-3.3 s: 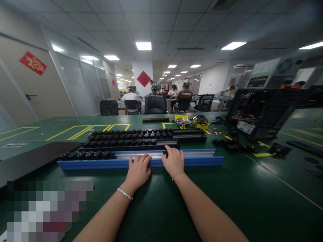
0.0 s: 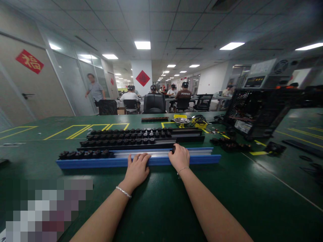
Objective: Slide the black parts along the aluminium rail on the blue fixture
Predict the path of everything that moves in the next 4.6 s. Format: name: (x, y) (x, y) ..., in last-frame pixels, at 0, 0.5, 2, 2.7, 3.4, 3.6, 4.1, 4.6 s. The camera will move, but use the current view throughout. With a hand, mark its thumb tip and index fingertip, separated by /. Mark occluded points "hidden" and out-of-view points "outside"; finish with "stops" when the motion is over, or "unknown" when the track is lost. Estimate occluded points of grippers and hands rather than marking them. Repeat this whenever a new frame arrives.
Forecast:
small black plastic part: (174, 149) (176, 149) (180, 149) (181, 149) (183, 149) stops
right hand: (172, 151)/(174, 146) (174, 151)/(176, 146) (178, 151)/(179, 147) (180, 151)/(180, 150) (181, 151)/(183, 148) (181, 151)/(183, 147) stops

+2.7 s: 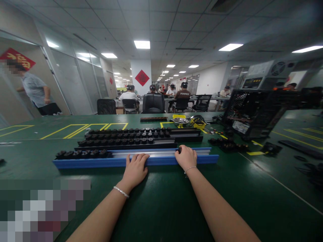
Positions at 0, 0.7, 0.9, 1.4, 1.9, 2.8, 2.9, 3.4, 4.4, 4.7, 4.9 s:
small black plastic part: (180, 149) (182, 149) (182, 149) (183, 150) (184, 149) (186, 149) (187, 149) (188, 149) stops
right hand: (178, 151)/(178, 150) (179, 151)/(181, 148) (180, 151)/(182, 147) (181, 151)/(183, 146) (182, 151)/(183, 146) (184, 151)/(185, 147) (185, 151)/(185, 147) (186, 151)/(187, 146) stops

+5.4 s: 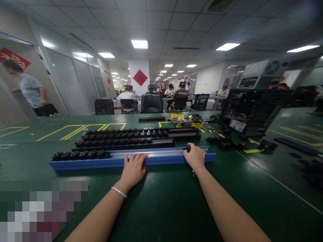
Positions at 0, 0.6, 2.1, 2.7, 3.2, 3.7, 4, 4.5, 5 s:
small black plastic part: (189, 149) (189, 148) (192, 148) (193, 148) (194, 149) (196, 149) stops
right hand: (187, 150)/(187, 145) (187, 150)/(188, 145) (190, 150)/(191, 145) (191, 150)/(192, 144) (192, 150)/(193, 145) (194, 150)/(194, 145) stops

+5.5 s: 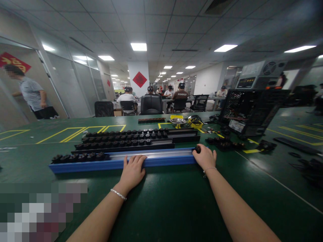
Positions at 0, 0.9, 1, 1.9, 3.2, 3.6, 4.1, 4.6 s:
small black plastic part: (198, 149) (199, 149) (200, 149) (201, 149) (204, 149) stops
right hand: (196, 150)/(197, 146) (197, 151)/(198, 147) (197, 150)/(198, 148) (199, 151)/(199, 146) (200, 150)/(203, 147) stops

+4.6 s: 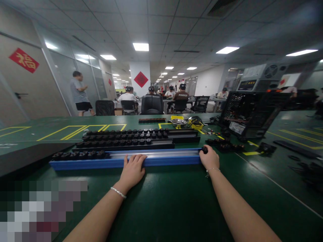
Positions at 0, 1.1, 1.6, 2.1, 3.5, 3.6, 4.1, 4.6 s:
small black plastic part: (205, 150) (209, 150) (210, 149) (212, 149) (253, 155) (252, 156) (251, 157) (248, 158)
left hand: (143, 168)/(147, 157) (142, 168)/(147, 157) (142, 168)/(147, 157) (142, 168)/(147, 157) (142, 167)/(146, 158) (141, 168)/(146, 158) (144, 162)/(145, 154) (112, 156)/(104, 152)
right hand: (202, 151)/(204, 146) (205, 151)/(207, 147) (206, 151)/(209, 147) (209, 151)/(211, 148) (249, 156)/(253, 155) (248, 157)/(255, 156) (234, 145)/(240, 139) (201, 152)/(198, 148)

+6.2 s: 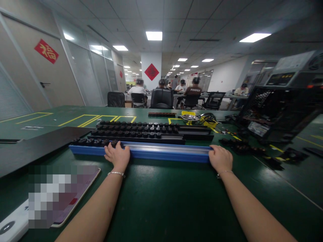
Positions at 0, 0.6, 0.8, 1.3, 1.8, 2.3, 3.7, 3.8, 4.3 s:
small black plastic part: (115, 144) (116, 144) (117, 144) (118, 144) (120, 144) (121, 144) (128, 144) stops
left hand: (126, 146)/(120, 142) (125, 146)/(121, 142) (126, 146)/(121, 142) (127, 146)/(124, 143) (127, 147)/(126, 143) (127, 147)/(128, 144) (133, 147)/(134, 144) stops

